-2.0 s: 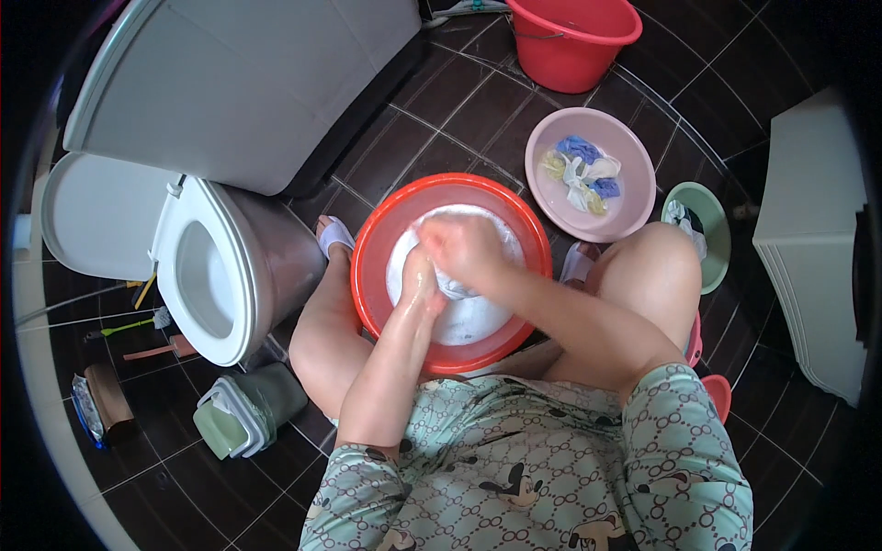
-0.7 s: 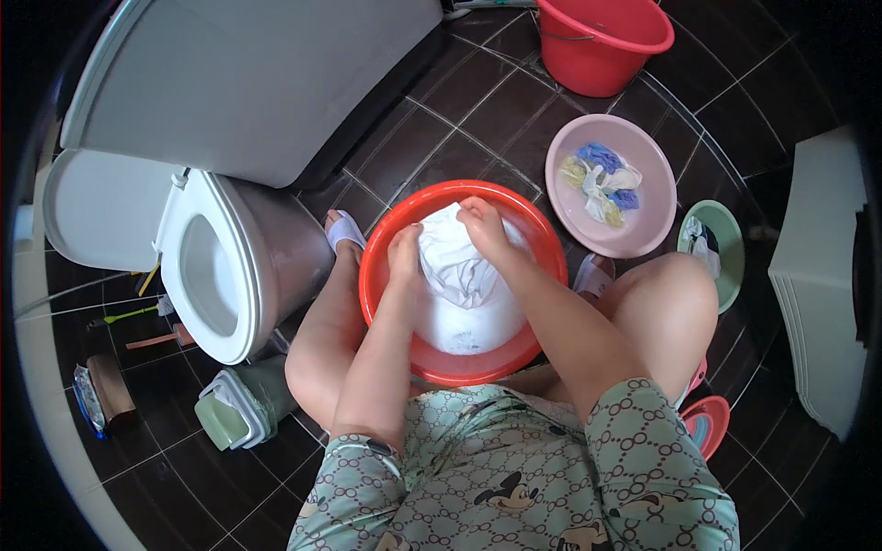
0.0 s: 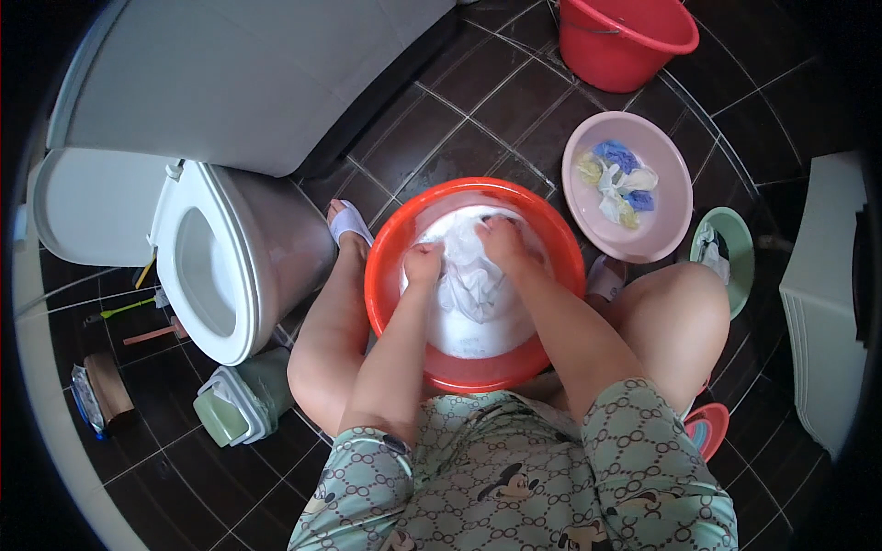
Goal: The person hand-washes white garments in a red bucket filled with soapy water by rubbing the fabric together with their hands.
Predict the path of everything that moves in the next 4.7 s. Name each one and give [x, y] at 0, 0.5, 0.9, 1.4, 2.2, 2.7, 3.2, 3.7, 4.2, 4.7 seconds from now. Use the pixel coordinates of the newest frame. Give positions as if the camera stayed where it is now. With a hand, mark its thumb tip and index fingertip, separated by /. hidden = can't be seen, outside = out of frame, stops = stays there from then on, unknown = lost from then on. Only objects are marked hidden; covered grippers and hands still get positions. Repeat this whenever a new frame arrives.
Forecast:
white garment: [467, 273] [470, 300] [467, 284] [463, 296] [423, 246] [426, 246] [456, 252] [462, 261] [459, 258] [451, 265]
left hand: [439, 248]/[432, 258] [442, 241]/[464, 245] [433, 243]/[460, 246] [427, 233]/[457, 231] [379, 217]/[407, 203] [399, 218]/[415, 208] [444, 245]/[422, 230] [439, 270]/[452, 255] [397, 235]/[402, 241] [379, 226]/[387, 232]
right hand: [471, 233]/[479, 230] [435, 254]/[449, 260] [421, 275]/[440, 279] [422, 254]/[442, 259] [444, 262]/[463, 254] [452, 282]/[458, 256] [463, 229]/[461, 234] [478, 236]/[463, 214] [485, 196]/[485, 203] [463, 231]/[457, 235]

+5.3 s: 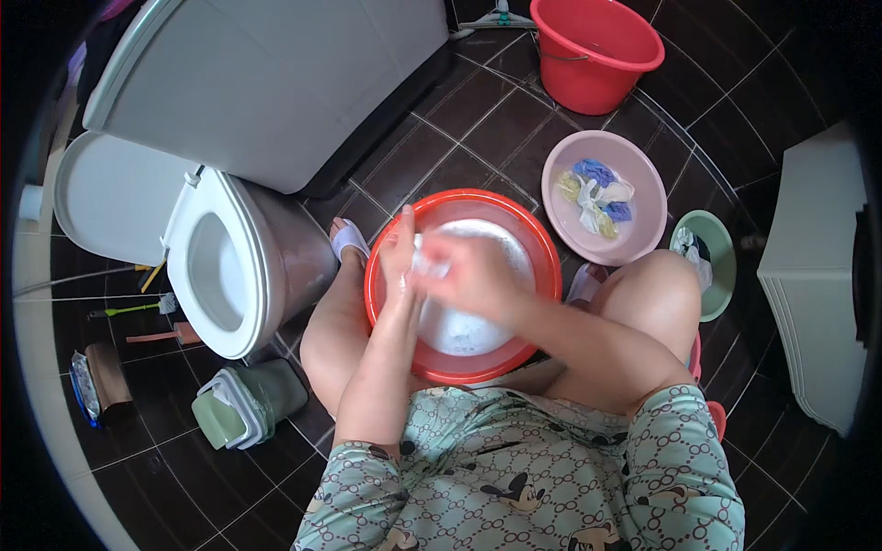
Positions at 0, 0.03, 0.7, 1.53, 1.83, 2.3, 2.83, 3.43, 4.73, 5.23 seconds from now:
white garment: [438, 262] [444, 266] [465, 259] [467, 285] [461, 289] [470, 258] [466, 275] [466, 280] [461, 237] [474, 241]
left hand: [409, 207]/[421, 231] [412, 211]/[425, 233] [422, 237]/[449, 228] [438, 267]/[435, 269] [436, 277]/[429, 277] [420, 231]/[432, 231] [441, 233]/[465, 229] [436, 229]/[455, 227] [418, 218]/[420, 228] [416, 229]/[440, 226]
right hand: [427, 241]/[445, 238] [411, 271]/[434, 261] [423, 255]/[431, 253] [474, 254]/[482, 247] [471, 259]/[475, 254] [403, 263]/[428, 268] [431, 256]/[432, 255] [424, 243]/[436, 243] [470, 192]/[480, 195] [403, 274]/[422, 263]

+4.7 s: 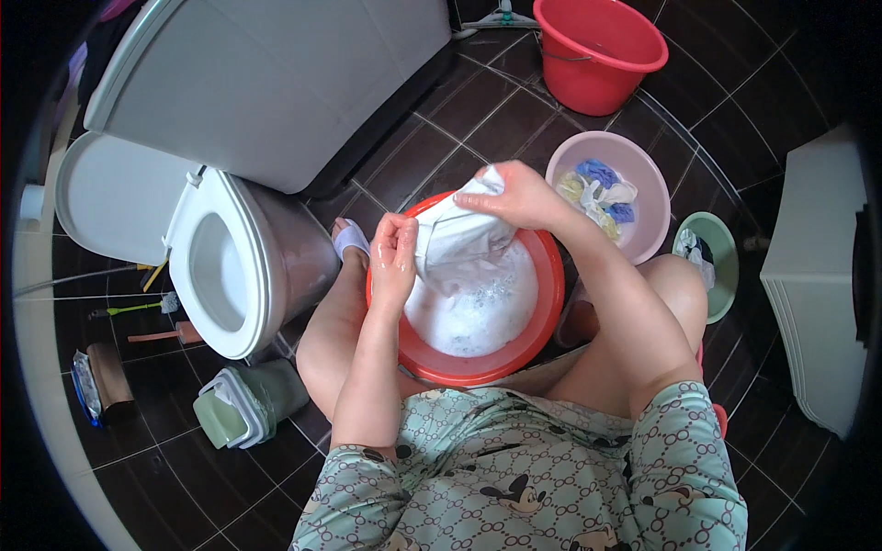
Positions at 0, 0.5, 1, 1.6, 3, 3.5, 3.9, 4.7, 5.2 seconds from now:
white garment: [458, 241] [471, 244] [467, 246] [469, 246] [456, 278] [460, 277] [451, 285] [464, 280] [460, 290]
left hand: [415, 222]/[416, 232] [412, 233]/[437, 230] [417, 241]/[437, 236] [411, 236]/[432, 227] [430, 234]/[446, 230] [439, 233]/[456, 230] [427, 242]/[450, 236] [437, 245]/[454, 244] [433, 262]/[441, 267]
right hand: [466, 195]/[476, 198] [400, 278]/[419, 268] [405, 265]/[419, 266] [407, 264]/[415, 261] [421, 252]/[430, 249] [425, 239]/[437, 239] [421, 244]/[440, 247] [430, 227]/[457, 237] [457, 257]/[465, 245]

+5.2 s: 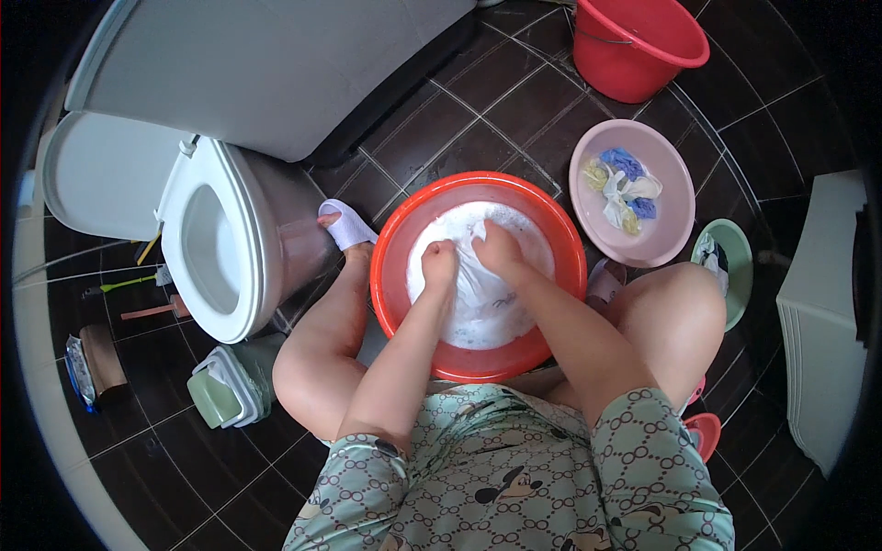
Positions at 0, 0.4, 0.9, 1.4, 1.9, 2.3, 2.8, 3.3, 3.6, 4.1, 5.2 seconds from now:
white garment: [473, 274] [472, 297] [479, 292] [493, 280] [499, 263] [452, 283] [466, 256] [453, 264] [457, 249] [487, 278] [440, 256]
left hand: [447, 242]/[455, 248] [453, 273]/[451, 274] [461, 264]/[456, 268] [466, 232]/[478, 240] [442, 207]/[467, 212] [444, 201]/[459, 197] [414, 209]/[434, 206] [418, 198]/[437, 191] [421, 198]/[438, 195] [473, 222]/[477, 235] [405, 192]/[428, 197]
right hand: [473, 238]/[481, 226] [484, 264]/[487, 258] [492, 248]/[499, 252] [453, 244]/[469, 249] [445, 224]/[455, 230] [432, 233]/[440, 224] [405, 232]/[411, 227] [392, 201]/[419, 198] [441, 193]/[461, 199] [461, 295]/[463, 288] [434, 225]/[442, 216]

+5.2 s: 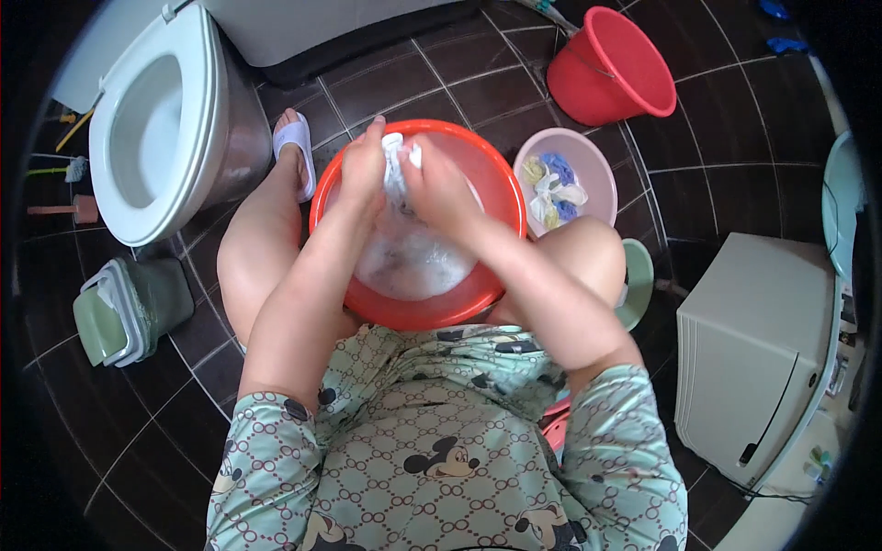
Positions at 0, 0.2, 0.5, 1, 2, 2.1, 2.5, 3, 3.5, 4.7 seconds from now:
white garment: [400, 189] [412, 181] [416, 213] [438, 190] [414, 232] [413, 221] [419, 221] [433, 205] [446, 194] [445, 169]
left hand: [384, 118]/[401, 131] [395, 120]/[413, 140] [416, 137]/[436, 149] [414, 136]/[437, 146] [402, 195]/[394, 203] [406, 164]/[402, 178] [424, 147]/[441, 156] [430, 144]/[442, 149] [446, 144]/[459, 149] [424, 108]/[431, 134]
right hand: [412, 153]/[418, 149] [406, 139]/[413, 142] [400, 144]/[413, 156] [429, 129]/[431, 149] [418, 183]/[431, 183] [412, 162]/[426, 165] [414, 147]/[422, 161] [420, 130]/[428, 147] [435, 125]/[445, 139] [457, 120]/[453, 134]

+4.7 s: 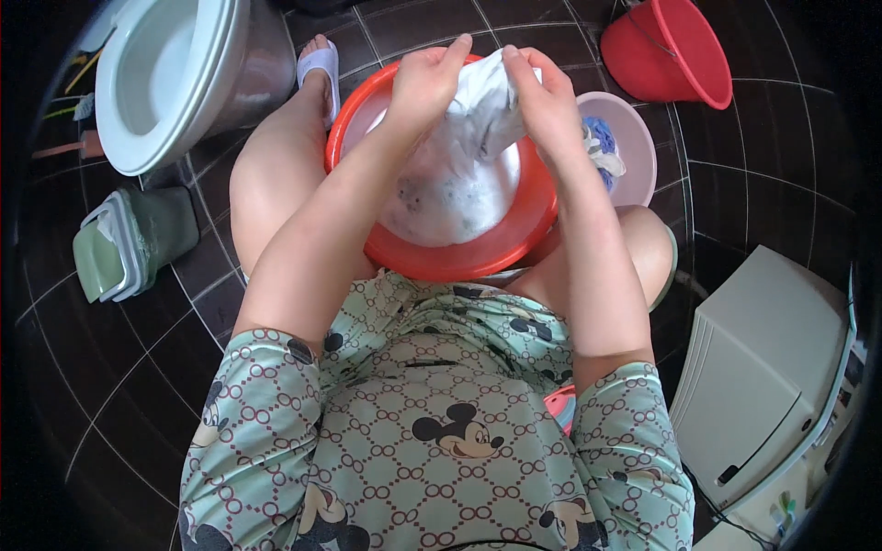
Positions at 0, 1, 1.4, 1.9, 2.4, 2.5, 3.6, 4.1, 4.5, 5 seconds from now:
white garment: [481, 107] [456, 156] [452, 156] [482, 112] [469, 151] [474, 137] [470, 123] [474, 104] [462, 97] [455, 149]
left hand: [464, 39]/[468, 68] [454, 65]/[479, 80] [460, 63]/[482, 79] [463, 35]/[478, 76] [473, 62]/[491, 85] [461, 63]/[480, 81] [455, 36]/[458, 56] [459, 37]/[459, 56] [444, 25]/[446, 42] [432, 63]/[461, 71]
right hand: [501, 55]/[495, 70] [448, 88]/[456, 103] [452, 79]/[458, 91] [509, 56]/[500, 74] [457, 79]/[474, 90] [459, 67]/[472, 82] [516, 135]/[514, 115] [486, 82]/[496, 77] [469, 70]/[477, 56] [445, 63]/[450, 80]

